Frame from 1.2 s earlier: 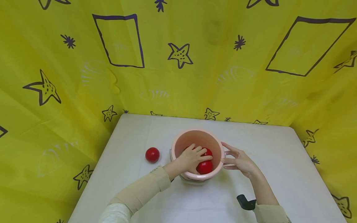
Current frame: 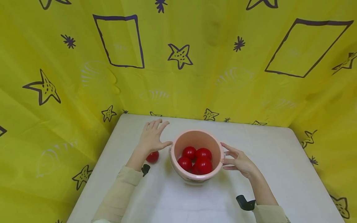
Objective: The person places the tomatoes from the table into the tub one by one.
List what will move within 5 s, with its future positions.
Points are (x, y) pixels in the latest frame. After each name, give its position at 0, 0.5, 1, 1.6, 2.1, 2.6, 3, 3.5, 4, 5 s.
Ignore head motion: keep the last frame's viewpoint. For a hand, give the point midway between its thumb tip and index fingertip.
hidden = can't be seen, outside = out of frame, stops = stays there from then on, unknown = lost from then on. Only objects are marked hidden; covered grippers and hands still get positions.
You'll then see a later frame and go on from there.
red tomato: (152, 157) (152, 157) (152, 155) (152, 154) (156, 146) (169, 134) (186, 143) (193, 152) stops
left hand: (173, 133) (158, 147) (156, 154) (156, 154) (160, 145) (173, 134) (190, 143) (198, 153) stops

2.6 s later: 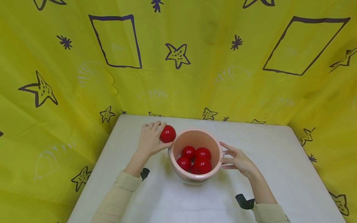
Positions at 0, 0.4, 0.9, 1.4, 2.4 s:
red tomato: (167, 134) (184, 143) (192, 152) stops
left hand: (172, 134) (189, 143) (197, 152) stops

